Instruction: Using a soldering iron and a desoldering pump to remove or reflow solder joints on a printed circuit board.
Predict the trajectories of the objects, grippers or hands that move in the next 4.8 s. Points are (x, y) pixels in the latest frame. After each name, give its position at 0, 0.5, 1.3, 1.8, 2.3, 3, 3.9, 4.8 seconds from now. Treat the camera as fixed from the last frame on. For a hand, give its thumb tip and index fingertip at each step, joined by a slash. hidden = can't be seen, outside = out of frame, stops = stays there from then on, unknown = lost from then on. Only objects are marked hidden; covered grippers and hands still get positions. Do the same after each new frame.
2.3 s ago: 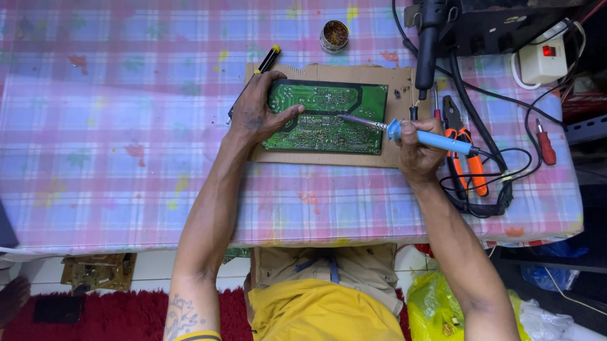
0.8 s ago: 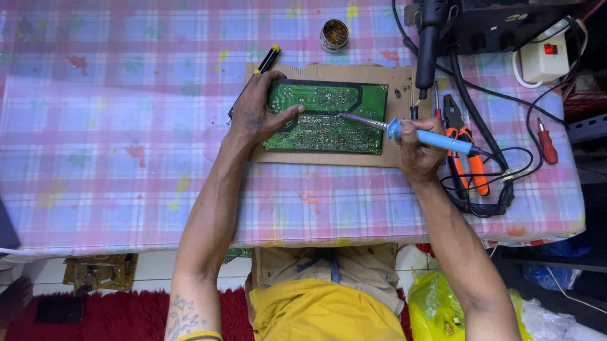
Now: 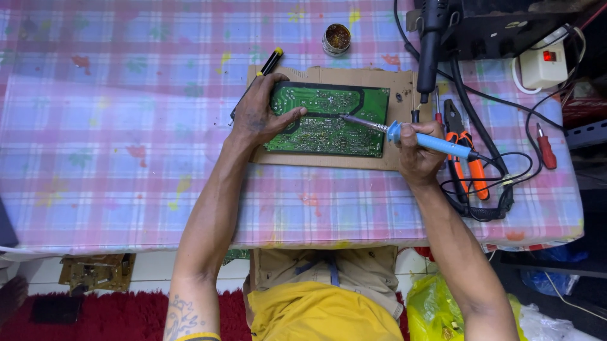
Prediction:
blue soldering iron: (411, 137) (425, 132) (405, 135) (410, 137) (434, 123) (413, 133) (405, 147) (400, 145)
left hand: (305, 107)/(286, 75) (306, 108)/(287, 76) (306, 107)/(288, 75) (306, 107)/(288, 75) (305, 108)/(287, 75) (305, 108)/(288, 76) (283, 88)/(288, 78) (289, 92)/(286, 82)
right hand: (405, 123)/(403, 127) (426, 122)/(421, 121) (401, 127)/(400, 126) (409, 127)/(407, 125) (431, 128)/(439, 112) (408, 132)/(411, 120) (400, 142)/(401, 140) (400, 142)/(401, 137)

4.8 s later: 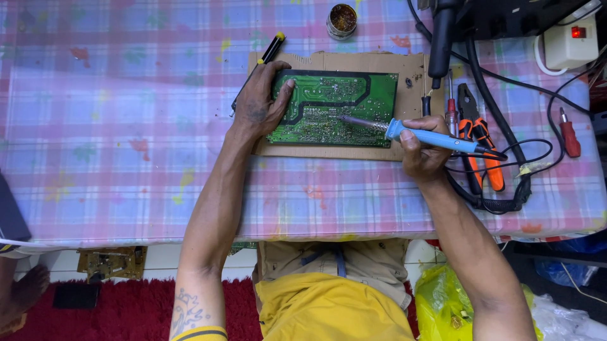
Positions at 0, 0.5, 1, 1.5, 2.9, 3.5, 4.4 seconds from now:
blue soldering iron: (409, 134) (403, 143) (399, 142) (394, 149) (369, 173) (372, 171) (401, 136)
right hand: (409, 131)/(410, 125) (399, 147)/(401, 137) (390, 140)/(393, 137) (383, 147)/(384, 143) (361, 172)/(365, 174) (365, 171)/(368, 172) (398, 130)/(401, 130)

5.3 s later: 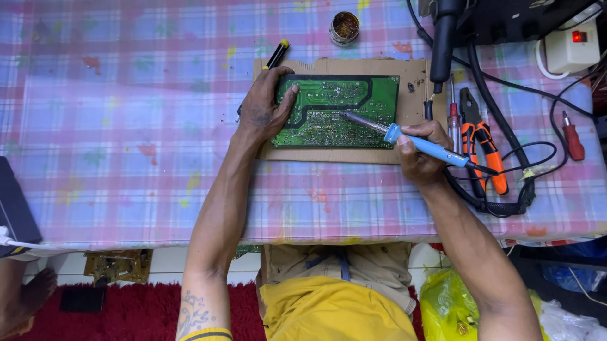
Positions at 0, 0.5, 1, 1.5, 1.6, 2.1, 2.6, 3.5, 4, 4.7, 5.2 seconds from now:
blue soldering iron: (407, 140) (394, 139) (390, 139) (391, 129) (392, 126) (394, 134) (397, 130) (396, 142) (394, 143) (383, 144) (380, 143)
right hand: (403, 132)/(406, 133) (389, 134)/(392, 132) (384, 136)/(387, 133) (384, 125)/(389, 121) (387, 120)/(391, 117) (389, 128)/(391, 126) (391, 124)/(393, 121) (391, 138)/(391, 130) (386, 143)/(389, 134) (379, 142)/(382, 138) (377, 142)/(380, 138)

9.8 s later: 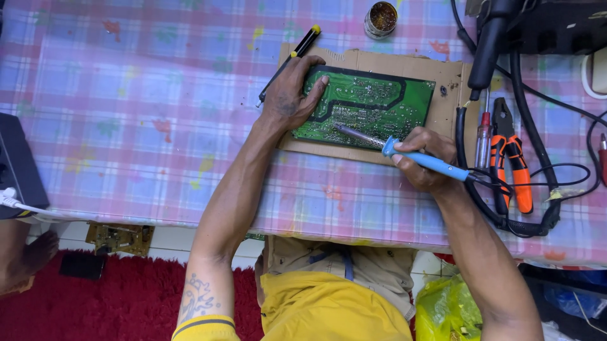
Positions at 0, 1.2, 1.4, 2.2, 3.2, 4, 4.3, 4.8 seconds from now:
blue soldering iron: (405, 152) (413, 138) stops
black and yellow desoldering pump: (295, 53) (295, 53) (295, 53) (295, 53) (251, 25) (287, 82) (284, 87) (303, 93)
left hand: (325, 77)/(321, 64) (324, 79)/(320, 63) (323, 79)/(319, 63) (324, 80)/(319, 64) (261, 37)/(242, 7) (256, 84)/(298, 92) (254, 77)/(290, 104) (296, 88)/(313, 104)
right hand: (396, 153)/(400, 151) (410, 131)/(409, 134) (409, 129)/(409, 132) (405, 135)/(406, 136) (407, 129)/(407, 130) (406, 132)/(407, 132) (403, 131)/(403, 128) (402, 131)/(403, 129)

